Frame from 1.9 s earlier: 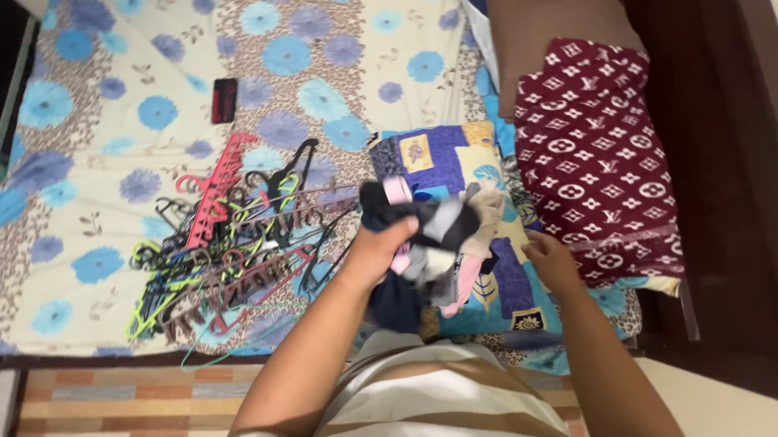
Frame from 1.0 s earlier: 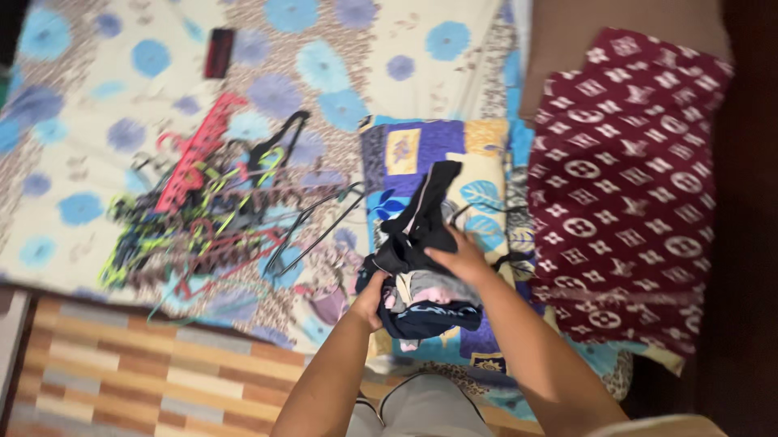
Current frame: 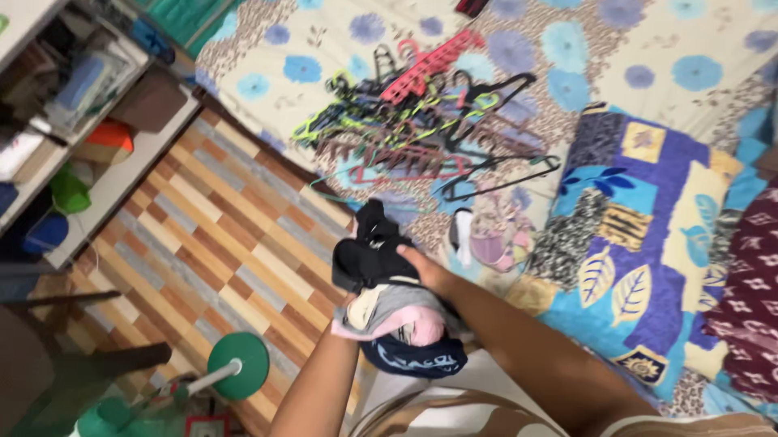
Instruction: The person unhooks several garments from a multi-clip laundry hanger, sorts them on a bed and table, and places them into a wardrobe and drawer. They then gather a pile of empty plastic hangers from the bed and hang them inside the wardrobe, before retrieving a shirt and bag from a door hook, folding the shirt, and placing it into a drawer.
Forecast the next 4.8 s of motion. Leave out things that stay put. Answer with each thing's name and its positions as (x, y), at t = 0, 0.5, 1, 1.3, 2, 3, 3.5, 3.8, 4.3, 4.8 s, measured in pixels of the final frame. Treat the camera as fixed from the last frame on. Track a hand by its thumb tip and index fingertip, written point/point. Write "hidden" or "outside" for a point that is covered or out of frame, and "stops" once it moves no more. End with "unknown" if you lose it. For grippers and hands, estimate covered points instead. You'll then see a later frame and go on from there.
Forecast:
bundle of small clothes: (391, 303) (401, 264) (339, 257) (283, 212) (84, 108) outside outside outside outside outside
pink floral garment: (501, 240) (501, 240) (513, 232) (418, 196) outside outside outside outside outside outside
left hand: (370, 256)/(389, 249) (383, 216)/(395, 207) (325, 230)/(336, 224) (242, 188)/(257, 177) (25, 79)/(45, 68) outside outside outside outside outside
right hand: (398, 249)/(381, 257) (459, 211)/(458, 214) (471, 234)/(482, 227) (401, 145)/(404, 136) outside outside outside outside outside outside

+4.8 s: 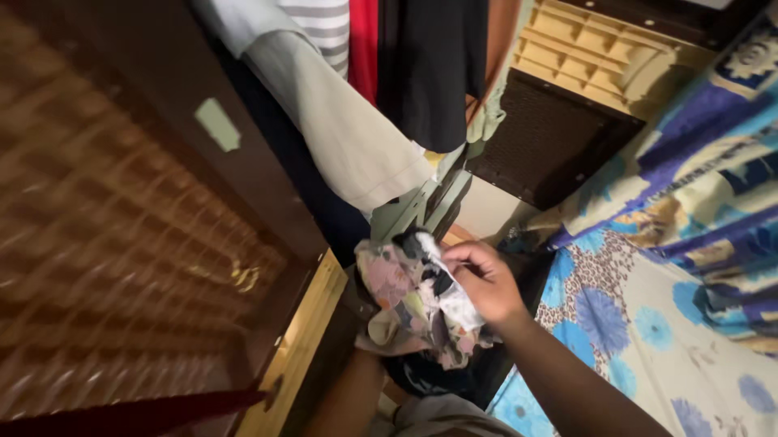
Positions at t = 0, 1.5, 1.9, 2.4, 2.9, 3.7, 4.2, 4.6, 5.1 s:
bundle of small clothes: (419, 310) (427, 316) (418, 292) (469, 297) (453, 303) (425, 299) (490, 338) (463, 303) (413, 275)
pink floral garment: (407, 297) (391, 317) (385, 304) (456, 319) (436, 292) (410, 284) (472, 323) (446, 287) (411, 287)
green drawer with dark front: hidden hidden hidden hidden (393, 262) (392, 259) (423, 276) (431, 263) (431, 263)
left hand: (406, 285)/(403, 278) (423, 280)/(419, 274) (401, 284)/(397, 277) (426, 313)/(414, 309) (445, 303)/(442, 299) (427, 297)/(426, 293) (461, 324)/(457, 319) (462, 326)/(455, 318) (431, 290)/(408, 300)
right hand: (456, 269)/(449, 260) (468, 231)/(453, 226) (431, 255)/(394, 237) (454, 257)/(428, 266) (416, 276)/(413, 279) (400, 277)/(399, 285) (417, 281)/(414, 286) (427, 267)/(421, 270) (446, 277)/(422, 277)

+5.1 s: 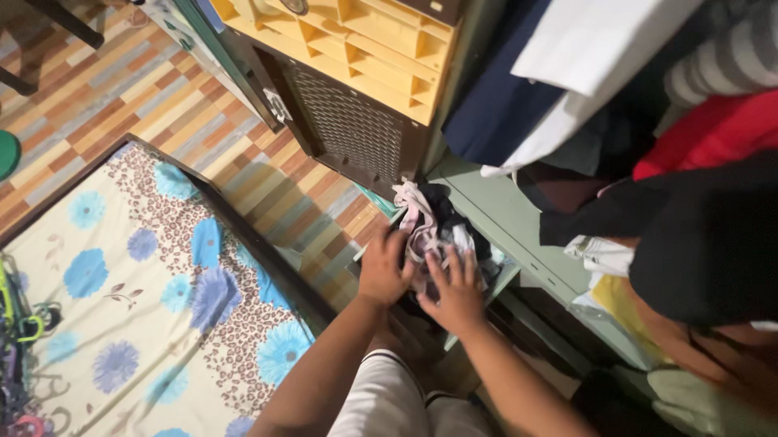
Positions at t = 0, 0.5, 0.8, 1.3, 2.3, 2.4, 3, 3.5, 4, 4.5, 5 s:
bundle of small clothes: (435, 243) (448, 256) (433, 261) (432, 258) hidden hidden hidden hidden hidden hidden hidden
pink floral garment: (421, 237) (412, 212) (420, 268) (427, 246) hidden hidden hidden hidden hidden hidden hidden
green drawer with dark front: (444, 269) (444, 269) (444, 269) (439, 269) (565, 370) (637, 428) hidden hidden hidden hidden hidden
white shirt on wire hanger: (596, 67) (596, 67) (596, 67) (596, 67) (596, 67) (596, 67) (596, 67) outside outside outside outside
striped garment on green hanger: (723, 55) (723, 55) (723, 55) (723, 55) (723, 55) (723, 55) outside outside outside outside outside
red garment on green hanger: (705, 134) (705, 134) (705, 134) (705, 134) (705, 134) (705, 134) (705, 134) (705, 134) (705, 134) outside outside
left hand: (413, 262)/(404, 229) (435, 229)/(432, 208) (406, 273)/(417, 252) (391, 278)/(407, 299) (613, 341)/(612, 335) outside unknown
right hand: (427, 286)/(431, 254) (420, 226)/(421, 198) (403, 223)/(390, 215) (443, 266)/(437, 243) outside unknown

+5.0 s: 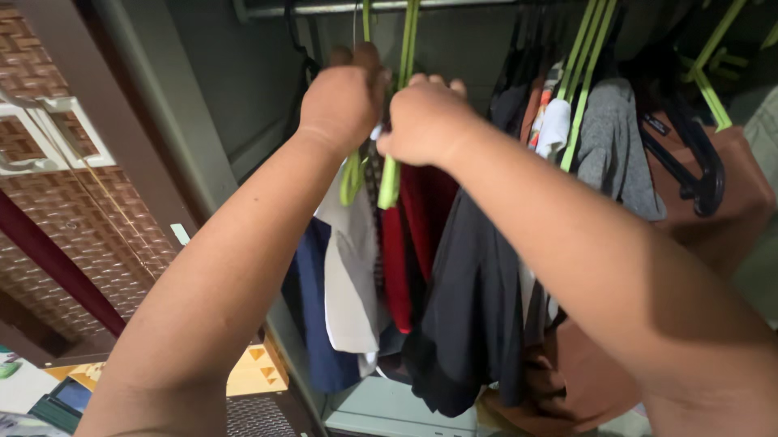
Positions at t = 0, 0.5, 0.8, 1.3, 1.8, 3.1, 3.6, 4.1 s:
white shirt on wire hanger: (350, 279) (369, 285) (343, 297) (351, 295) (360, 311) stops
striped garment on green hanger: (374, 243) (377, 253) (379, 258) hidden hidden hidden hidden hidden
dark red garment on green hanger: (419, 218) (392, 206) (403, 222) (388, 207) (395, 221) hidden hidden hidden
red garment on green hanger: (396, 261) (419, 219) (444, 254) (415, 258) (417, 267) (387, 250) (405, 274) (405, 274)
black shirt on hanger: (468, 297) (468, 297) (468, 297) (501, 297) (486, 286) (452, 269) (433, 278) (446, 279)
white printed shirt on hanger: (552, 127) (552, 127) (552, 127) (552, 127) (552, 127) (526, 253) (518, 260) (540, 255)
left hand: (382, 82)/(363, 63) (393, 92)/(372, 92) (394, 97)/(370, 89) (417, 93)/(383, 72) (447, 132)/(437, 100) (441, 135)/(423, 125) (497, 87)/(497, 60) (500, 98)/(482, 63)
right hand: (386, 144)/(403, 121) (428, 119)/(433, 139) (469, 114)/(473, 125) (481, 97)/(493, 97) (485, 140)/(513, 118) (499, 107)/(548, 100) (523, 118)/(538, 97) (538, 117)/(557, 117)

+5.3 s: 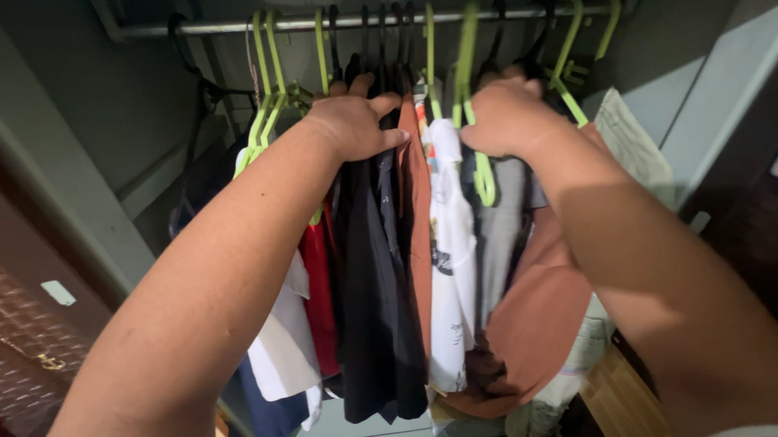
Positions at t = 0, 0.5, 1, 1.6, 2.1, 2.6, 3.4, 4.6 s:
black shirt on hanger: (377, 291) (376, 293) (377, 297) (391, 304) (374, 312) (373, 311) hidden hidden
white printed shirt on hanger: (450, 255) (450, 255) (449, 258) (448, 267) (434, 273) (433, 274) hidden hidden
gray garment on green hanger: (498, 237) (540, 239) (524, 241) (519, 228) (489, 210) (489, 210) hidden hidden
rust brown garment on hanger: (541, 310) (541, 310) (541, 310) (541, 310) (548, 285) (509, 281) hidden hidden
pale green garment on hanger: (632, 158) (632, 158) (632, 158) (632, 158) (632, 158) (563, 276) hidden hidden
left hand: (406, 138)/(400, 96) (398, 140)/(394, 102) (435, 113)/(447, 62) (451, 145)/(473, 75) (448, 145)/(472, 103) (443, 147)/(467, 104) outside unknown
right hand: (470, 135)/(483, 116) (516, 120)/(541, 125) (443, 138)/(448, 121) (499, 107)/(522, 95) (535, 112)/(540, 90) (517, 126)/(528, 88) outside outside

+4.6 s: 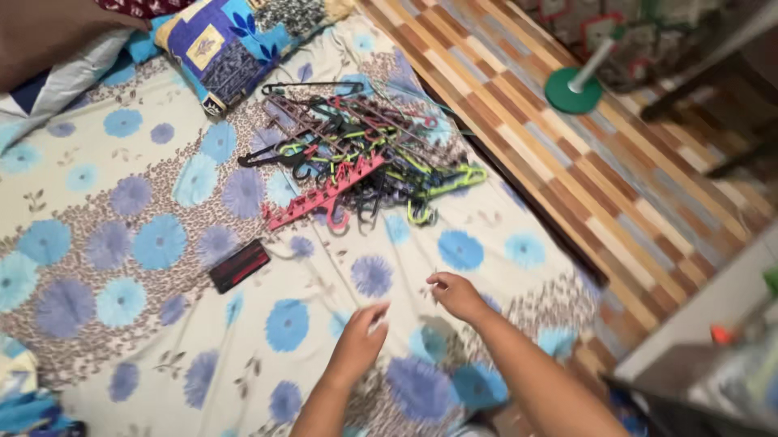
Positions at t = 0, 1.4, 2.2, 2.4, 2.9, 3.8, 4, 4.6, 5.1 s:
lime green plastic hanger: (447, 186) (379, 238) (359, 316) (350, 328) (350, 322) (349, 381) (335, 406) (378, 332) (346, 314)
lime green plastic hanger: hidden (412, 165) (430, 204) (438, 222) (436, 240) (340, 288) (280, 311) (368, 190) (355, 275)
blue plastic hanger: hidden hidden (414, 230) (429, 240) (391, 266) (387, 259) stops
teal clip hanger: hidden (460, 177) (475, 226) (480, 226) (486, 243) stops
black plastic hanger: hidden (446, 176) (453, 203) (451, 200) (453, 209) stops
left hand: (387, 321)/(386, 302) (393, 255)/(388, 246) (368, 287)/(338, 267) (362, 294)/(332, 272) (355, 330)/(367, 331) (299, 323)/(321, 324) (270, 336)/(307, 341) (274, 288)/(321, 274) (275, 253)/(315, 255)
right hand: (433, 289)/(428, 282) (434, 207)/(434, 195) (469, 227)/(470, 202) (461, 228)/(452, 212) (521, 214)/(507, 207) (422, 348)/(424, 305) (408, 345)/(399, 337) (406, 290)/(402, 289) (386, 281)/(383, 276)

